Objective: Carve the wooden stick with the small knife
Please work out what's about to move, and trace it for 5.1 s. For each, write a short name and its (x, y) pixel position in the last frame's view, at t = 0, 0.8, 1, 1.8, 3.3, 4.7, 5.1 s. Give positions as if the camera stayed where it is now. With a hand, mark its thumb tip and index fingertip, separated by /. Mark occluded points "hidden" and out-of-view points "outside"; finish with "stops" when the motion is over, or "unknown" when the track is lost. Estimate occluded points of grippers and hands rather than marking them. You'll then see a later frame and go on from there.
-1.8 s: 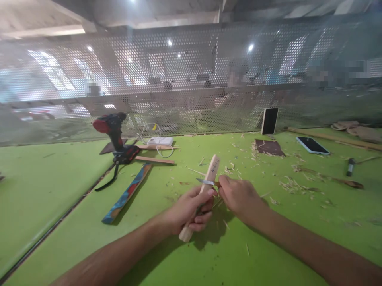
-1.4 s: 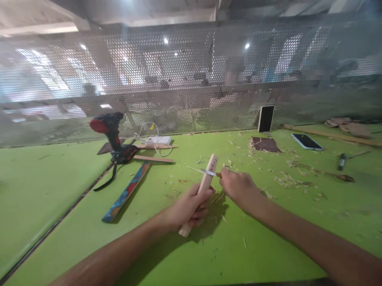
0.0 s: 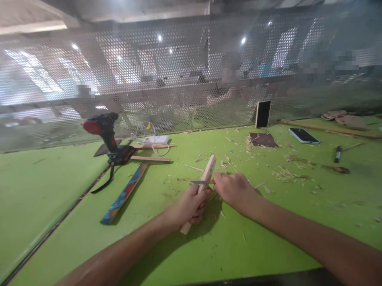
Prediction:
small carving knife: (211, 182) (236, 152) (225, 160) (211, 182) (219, 168) (235, 156) (233, 156)
left hand: (213, 189)/(208, 194) (214, 194)/(214, 197) (212, 188)/(210, 192) (215, 188)/(205, 193) (211, 188)/(209, 187) (215, 196)/(213, 193) (205, 183)/(209, 182)
right hand: (217, 180)/(220, 186) (236, 154)/(234, 162) (226, 164)/(224, 171) (216, 181)/(216, 184) (222, 172)/(220, 179) (235, 157)/(233, 164) (225, 157)/(230, 167)

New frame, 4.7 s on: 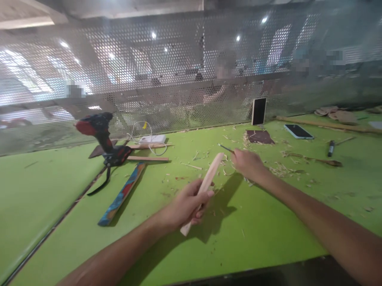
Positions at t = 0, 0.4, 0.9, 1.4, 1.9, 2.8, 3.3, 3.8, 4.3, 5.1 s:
flat pale wooden stick: (203, 192) (197, 186) (189, 172) (182, 166) (212, 197) (189, 180) stops
small carving knife: (233, 153) (231, 153) (225, 160) (220, 164) (229, 150) (201, 176) (202, 171) (209, 160) (219, 149) (200, 175)
left hand: (214, 192)/(212, 190) (204, 180)/(208, 179) (188, 164)/(197, 169) (192, 165)/(189, 168) (211, 186)/(215, 189) (205, 181)/(193, 188) (202, 185)/(194, 183) stops
right hand: (233, 154)/(231, 161) (223, 154)/(228, 164) (213, 163)/(216, 175) (210, 169)/(205, 174) (219, 158)/(224, 166) (205, 178)/(194, 178) (207, 172)/(199, 174) (213, 162)/(206, 164) (221, 150)/(217, 152) (207, 177)/(197, 176)

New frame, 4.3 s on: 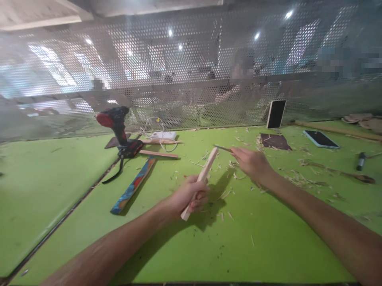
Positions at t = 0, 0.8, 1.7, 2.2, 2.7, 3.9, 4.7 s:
small carving knife: (230, 151) (209, 176) (221, 160) (239, 147) (212, 171) (230, 152) (212, 173)
right hand: (232, 153)/(227, 155) (216, 179)/(205, 177) (228, 162)/(218, 161) (239, 149)/(232, 149) (217, 172)/(210, 172) (233, 153)/(227, 154) (216, 174)/(210, 173)

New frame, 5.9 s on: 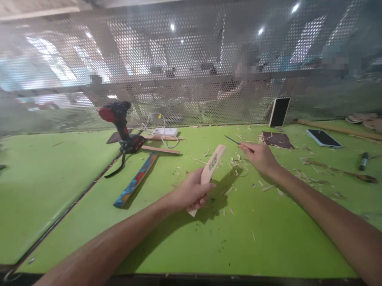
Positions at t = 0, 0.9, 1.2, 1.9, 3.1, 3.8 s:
flat pale wooden stick: (206, 179) (205, 174) (205, 175) (206, 176) (209, 172) (203, 200)
small carving knife: (240, 145) (216, 171) (216, 170) (222, 162) (227, 157) (224, 141)
left hand: (218, 187)/(212, 181) (218, 179)/(214, 172) (218, 179)/(215, 173) (218, 183)/(210, 179) (217, 180)/(211, 176) (209, 187)/(204, 195)
right hand: (240, 146)/(235, 147) (219, 172)/(214, 172) (219, 171)/(214, 170) (225, 162)/(221, 166) (229, 158)/(226, 162) (222, 143)/(227, 148)

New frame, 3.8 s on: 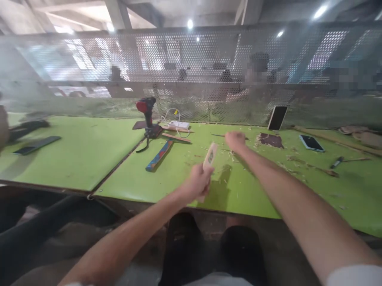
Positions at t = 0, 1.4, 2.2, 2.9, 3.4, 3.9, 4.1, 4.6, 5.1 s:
flat pale wooden stick: (207, 171) (207, 202) (211, 199) (213, 204) (214, 208) (199, 164) (199, 148) (228, 166) (226, 153)
small carving knife: (226, 137) (233, 149) (222, 170) (220, 180) (231, 158) (228, 154) (225, 153) (250, 141) (247, 139)
left hand: (211, 164)/(208, 168) (221, 197)/(214, 201) (225, 193)/(215, 200) (225, 197)/(215, 207) (228, 208)/(218, 210) (204, 163)/(204, 164) (209, 150)/(206, 148) (226, 156)/(226, 155) (234, 160)/(224, 163)
right hand: (225, 138)/(228, 142) (232, 151)/(236, 154) (228, 165)/(228, 171) (227, 175)/(226, 180) (236, 158)/(235, 165) (217, 156)/(225, 167) (219, 155)/(218, 165) (238, 140)/(238, 149) (239, 143)/(238, 147)

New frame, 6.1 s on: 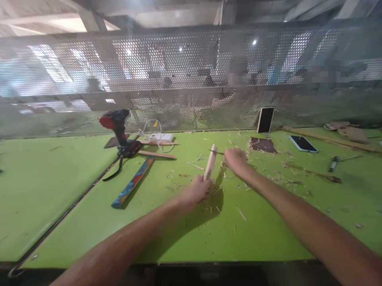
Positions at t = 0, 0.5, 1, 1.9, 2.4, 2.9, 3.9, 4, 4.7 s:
small carving knife: (223, 154) (228, 153) (217, 167) (224, 159) (219, 165) hidden (223, 162) (223, 162) (248, 146)
right hand: (222, 155)/(224, 159) (228, 156)/(226, 163) (222, 165)/(221, 169) (231, 161)/(229, 167) (225, 164)/(224, 168) unknown

